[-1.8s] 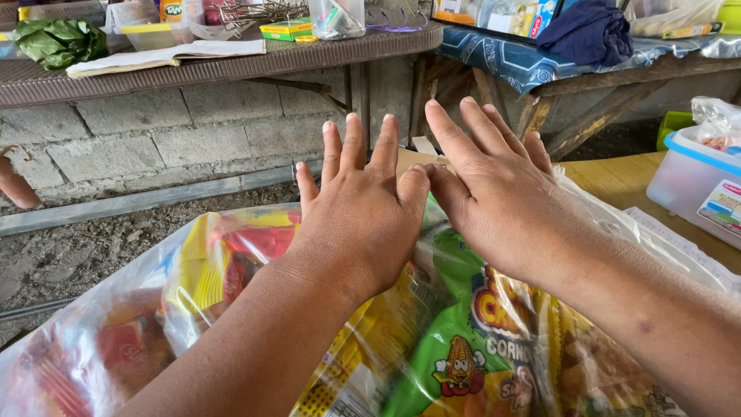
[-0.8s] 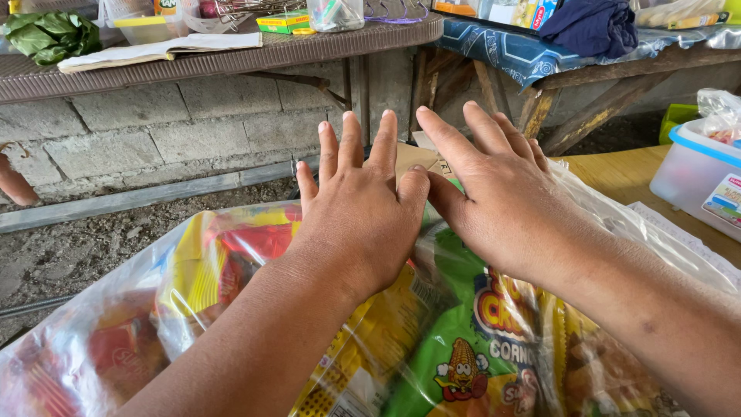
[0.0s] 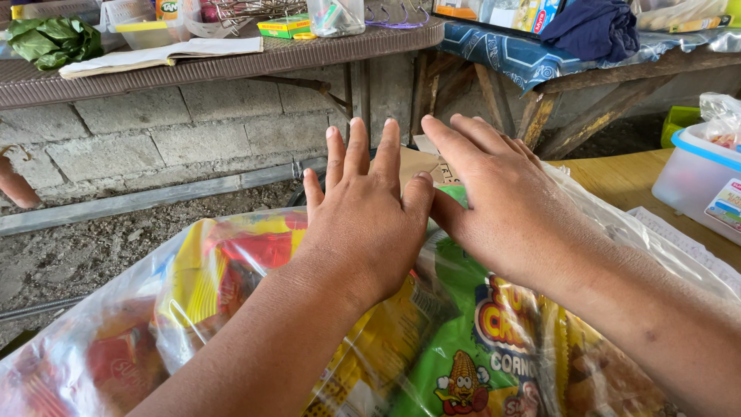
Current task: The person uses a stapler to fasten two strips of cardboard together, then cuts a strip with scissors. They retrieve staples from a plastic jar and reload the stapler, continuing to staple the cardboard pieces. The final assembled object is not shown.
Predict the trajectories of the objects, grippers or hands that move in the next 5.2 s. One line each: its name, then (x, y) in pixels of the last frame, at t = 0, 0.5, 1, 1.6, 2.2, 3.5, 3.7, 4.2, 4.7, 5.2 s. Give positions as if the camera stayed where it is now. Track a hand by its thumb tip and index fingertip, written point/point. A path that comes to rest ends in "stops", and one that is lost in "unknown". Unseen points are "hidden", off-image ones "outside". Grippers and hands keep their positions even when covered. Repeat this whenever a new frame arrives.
metal stapler with peach ends: hidden hidden hidden hidden hidden (497, 116) (489, 142) (460, 107) (469, 131) (434, 164)
long white paper receipt: (677, 240) (677, 240) (677, 240) (718, 267) (737, 280) hidden hidden hidden hidden (635, 230)
left hand: (419, 175)/(383, 116) (431, 169)/(384, 112) (501, 165)/(465, 103) (682, 214)/(642, 153) (683, 234)/(652, 193) (523, 212)/(482, 225) (519, 210)/(476, 242) (511, 220)/(475, 225) (460, 151)/(415, 106) (406, 120)/(419, 138)
right hand: (431, 202)/(434, 118) (439, 187)/(454, 108) (497, 178)/(490, 104) (628, 176)/(647, 134) (691, 333)/(687, 318) (507, 88)/(492, 96) (467, 124)/(476, 123) (472, 76)/(427, 86) (475, 101)/(430, 125) (422, 115)/(413, 121)

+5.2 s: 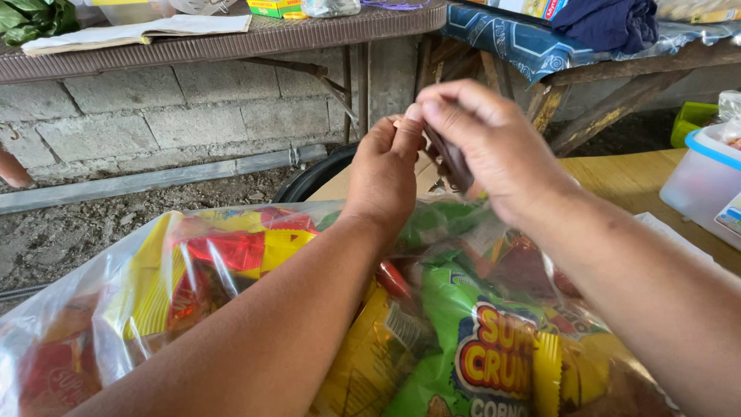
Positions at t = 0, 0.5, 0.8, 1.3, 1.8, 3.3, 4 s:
metal stapler with peach ends: (446, 156) (409, 197) (405, 202) (415, 209) (416, 211) (401, 191) (436, 202)
left hand: (416, 105)/(429, 127) (377, 154)/(405, 174) (375, 157)/(406, 174) (412, 158)/(421, 178) (392, 169)/(405, 172) (375, 138)/(417, 145) (397, 140)/(422, 139)
right hand: (436, 100)/(424, 107) (385, 154)/(407, 153) (385, 160)/(404, 160) (411, 151)/(420, 164) (430, 147)/(433, 162) (408, 157)/(398, 151) (413, 169)/(412, 175)

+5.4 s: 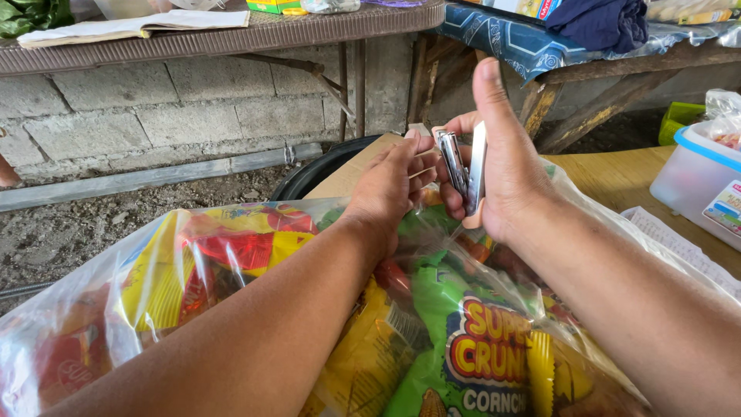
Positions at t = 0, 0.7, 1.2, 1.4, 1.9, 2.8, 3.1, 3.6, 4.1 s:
metal stapler with peach ends: (465, 171) (479, 190) (480, 186) (461, 181) (436, 155) (471, 184) (470, 199) hidden hidden
Sunsilk-printed cardboard strip: hidden hidden hidden hidden hidden (444, 176) (444, 176) (468, 159) (563, 81)
plain cardboard strip: hidden hidden hidden hidden hidden hidden hidden (449, 199) (494, 133)
left hand: (412, 135)/(432, 144) (436, 136)/(461, 146) (457, 152)/(447, 151) (431, 142)/(419, 150) (456, 156)/(428, 134) (449, 194)/(441, 182) (448, 197)/(442, 186) (449, 203)/(445, 190) (454, 201)/(452, 195)
right hand: (498, 72)/(446, 139) (468, 103)/(454, 152) (416, 99)/(396, 164) (424, 105)/(410, 159) (421, 137)/(407, 144) (463, 206)/(481, 191) (460, 214)/(475, 201) (477, 206)/(490, 197) (544, 110)/(551, 104)

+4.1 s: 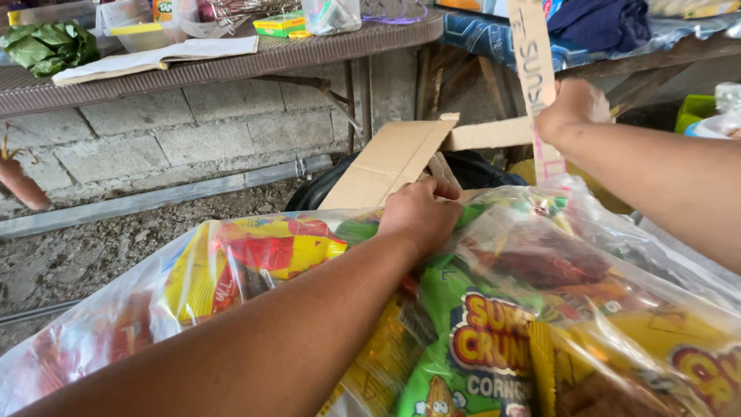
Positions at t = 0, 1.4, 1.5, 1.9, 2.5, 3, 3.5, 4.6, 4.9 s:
metal stapler with peach ends: hidden (528, 122) (517, 135) (504, 139) (463, 150) (493, 202) (502, 216) (437, 196) (455, 131)
Sunsilk-printed cardboard strip: (537, 87) (482, 128) (466, 141) (442, 150) (427, 194) (425, 240) (432, 241) (439, 241) (459, 185)
plain cardboard strip: (492, 134) (379, 173) (388, 176) (372, 186) (286, 233) (140, 215) (324, 226) (409, 239) (353, 203)
left hand: (454, 203)/(452, 197) (400, 232)/(390, 198) (371, 244)/(372, 199) (172, 260)/(232, 98) (403, 183)/(408, 81) (394, 251)/(407, 191) (301, 158)/(251, 117) (316, 171)/(309, 208) (307, 228)/(302, 208)
right hand: (539, 109)/(546, 103) (477, 129)/(466, 115) (465, 137)/(456, 123) (458, 150)/(454, 141) (427, 193)/(403, 153) (455, 248)/(422, 219) (455, 257)/(443, 222) (381, 198)/(380, 194) (399, 122)/(408, 120)

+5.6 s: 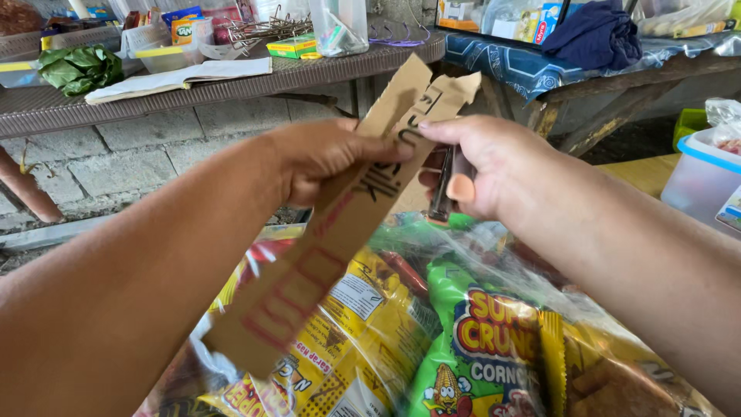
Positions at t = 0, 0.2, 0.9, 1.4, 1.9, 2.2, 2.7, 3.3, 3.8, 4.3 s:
metal stapler with peach ends: (450, 183) (494, 223) (500, 263) stops
Sunsilk-printed cardboard strip: (353, 214) (330, 244) (345, 259) (351, 276) (371, 269) (367, 271) (364, 273) (377, 281) (385, 278) (360, 271)
plain cardboard strip: (376, 133) (368, 146) (393, 170) (330, 259) (350, 257) (343, 258) (341, 261) (356, 267) (363, 263) (341, 245)
red-handled scissors: hidden hidden hidden hidden (643, 238) (643, 238) (643, 238) (631, 232) (637, 179) (641, 115)
long white paper receipt: hidden hidden hidden (691, 265) (648, 240) (624, 227) (728, 292) stops
left hand: (408, 152)/(408, 154) (382, 187)/(381, 180) (405, 189)/(391, 149) (439, 178)/(438, 192) (450, 177)/(449, 191) (443, 179)/(442, 192) (441, 180)/(438, 190) (461, 188)/(459, 198) (469, 185)/(465, 191) (441, 165)/(444, 171)
right hand: (419, 129)/(420, 147) (438, 206)/(450, 210) (481, 152)/(482, 158) (587, 221)/(582, 212) (629, 245)/(629, 242) (616, 228)/(615, 227) (564, 173)/(564, 168) (610, 251)/(650, 258) (627, 182)/(633, 184) (616, 110)/(625, 107)

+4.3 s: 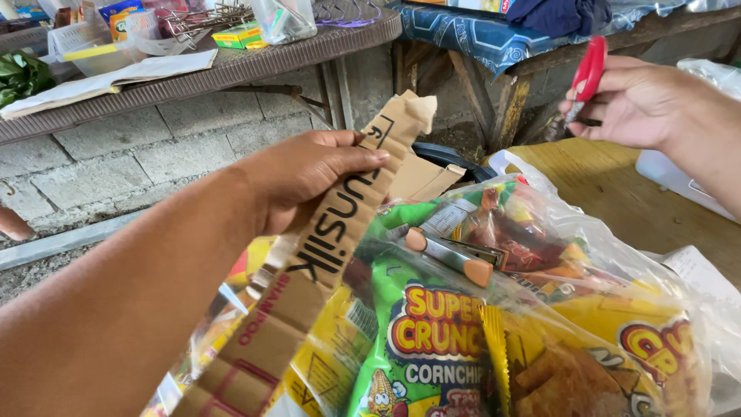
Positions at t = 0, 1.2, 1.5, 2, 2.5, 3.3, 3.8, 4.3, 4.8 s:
Sunsilk-printed cardboard strip: (303, 276) (180, 320) (176, 315) (148, 317) (156, 324) (197, 316) (284, 275) (332, 221) (440, 145)
plain cardboard strip: (281, 249) hidden hidden (335, 163) (340, 179) (157, 293) (228, 231) (264, 187) (275, 191)
red-handled scissors: (581, 87) (299, 189) hidden hidden hidden (397, 170) (354, 213) stops
left hand: (383, 155)/(390, 160) (270, 182)/(294, 203) (273, 173)/(302, 197) (279, 179)/(313, 201) (286, 201)/(315, 229) (273, 188)/(279, 206) (290, 136)/(296, 148) (271, 78)/(277, 91) (273, 161)/(296, 150)
right hand: (580, 80)/(590, 75) (404, 108)/(382, 204) (410, 104)/(393, 188) (400, 115)/(413, 192) (379, 146)/(402, 213) (429, 171)/(422, 154) (385, 164)/(393, 174) (305, 171)/(286, 169) (378, 40)/(375, 67)

